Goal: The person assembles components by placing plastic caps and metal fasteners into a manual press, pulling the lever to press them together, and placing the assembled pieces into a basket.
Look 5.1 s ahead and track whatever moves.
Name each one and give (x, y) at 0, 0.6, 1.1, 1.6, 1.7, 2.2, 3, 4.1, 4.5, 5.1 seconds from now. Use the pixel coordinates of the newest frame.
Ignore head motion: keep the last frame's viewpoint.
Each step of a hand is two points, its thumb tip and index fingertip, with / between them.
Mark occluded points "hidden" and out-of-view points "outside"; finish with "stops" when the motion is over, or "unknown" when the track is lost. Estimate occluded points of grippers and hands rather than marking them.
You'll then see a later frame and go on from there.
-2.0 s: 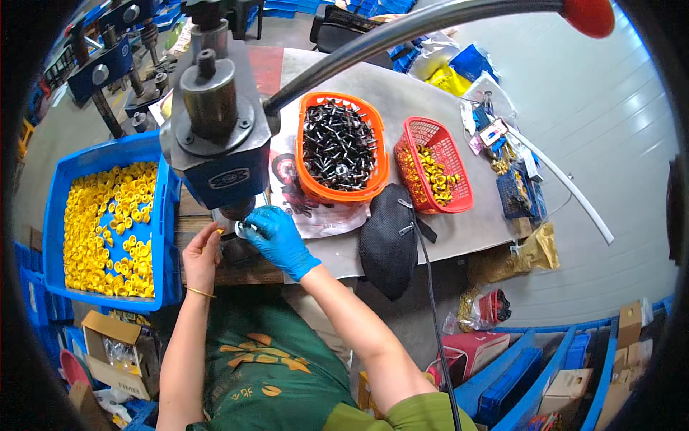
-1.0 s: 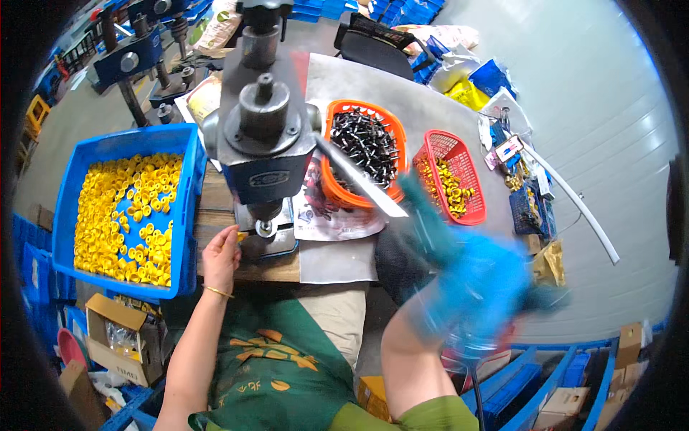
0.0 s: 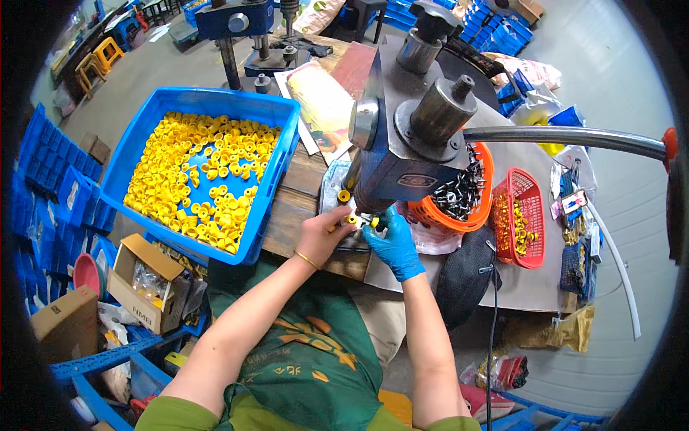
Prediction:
metal press lever with red knob: (576, 136) (576, 136) (456, 251) (577, 139) (577, 139) (577, 139) (577, 139) (510, 242) (572, 130) (577, 138)
yellow plastic cap: (375, 222) (354, 219) (352, 219) (352, 219) (356, 217) hidden hidden hidden hidden hidden
yellow plastic cap: (332, 227) (311, 239) (319, 225) (334, 224) (337, 224) (352, 223) (349, 220) hidden hidden hidden
yellow plastic cap: hidden hidden (315, 242) hidden hidden hidden (307, 234) hidden hidden (354, 223)
black metal fastener: hidden hidden hidden hidden hidden hidden hidden (353, 218) (353, 218) (369, 219)
left hand: (352, 228)/(348, 214) (313, 221)/(314, 210) (328, 226)/(327, 212) (334, 215)/(337, 214) (334, 213)/(336, 211) (358, 232)/(349, 217) (310, 221)/(314, 219) (328, 223)/(333, 221) (339, 221)/(340, 216) (351, 228)/(352, 218)
right hand: (366, 227)/(377, 213) (371, 222)/(382, 219) (517, 257)/(520, 275) (378, 222)/(384, 212) (354, 225)/(362, 212) (506, 211)/(516, 206) (444, 190)/(446, 188) (546, 233)/(545, 246) (565, 199)/(553, 155) (367, 224)/(375, 214)

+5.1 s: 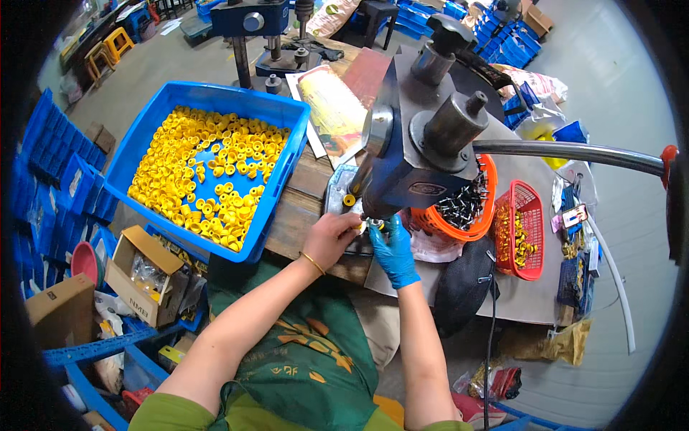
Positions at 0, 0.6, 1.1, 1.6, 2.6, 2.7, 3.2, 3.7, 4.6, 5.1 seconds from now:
metal press lever with red knob: (579, 151) (579, 151) (571, 167) (575, 142) (575, 149) stops
handful of yellow plastic caps: hidden hidden hidden hidden hidden hidden hidden hidden (230, 152) (320, 191)
left hand: (354, 231)/(355, 221) (328, 232)/(330, 221) (344, 236)/(347, 225) (340, 239)/(344, 227) (245, 214)/(250, 204) (227, 205)/(230, 195) (220, 169)/(220, 149) (291, 153)/(296, 139) (230, 143)/(238, 137) (323, 202)/(329, 194)
right hand: (370, 228)/(378, 218) (354, 229)/(363, 226) (651, 233)/(655, 179) (588, 192)/(600, 162) (459, 189)/(461, 180) (452, 181)/(452, 174) (450, 187)/(453, 184) (453, 188)/(460, 178) (411, 228)/(415, 216) (405, 235)/(409, 223)

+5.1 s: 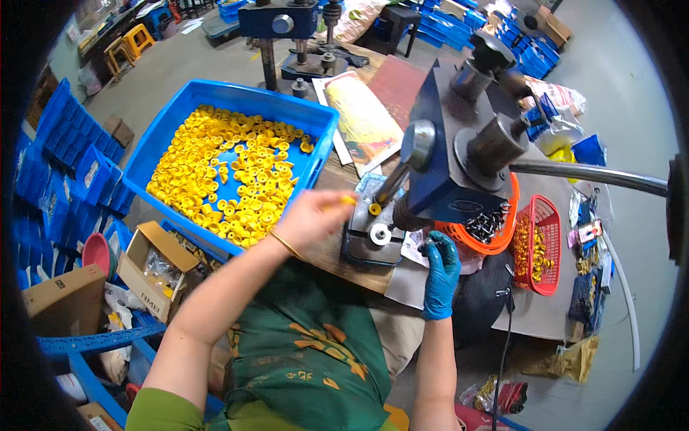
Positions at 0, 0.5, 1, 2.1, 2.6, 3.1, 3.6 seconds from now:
metal press lever with red knob: (598, 173) (598, 173) (598, 173) (581, 244) (514, 277) (560, 149) (560, 149)
black metal fastener: (425, 247) (416, 254) (389, 230) hidden (384, 234) stops
handful of yellow plastic caps: (347, 200) (379, 235) (379, 229) (377, 234) (367, 235) (364, 268) (420, 279)
left hand: (350, 211)/(355, 204) (374, 237)/(386, 223) (378, 238)/(378, 225) (377, 241)/(377, 227) (368, 242)/(365, 231) (365, 278)/(365, 266) (416, 287)/(419, 274)
right hand: (428, 247)/(432, 236) (417, 258)/(420, 246) (399, 233)/(399, 225) unknown

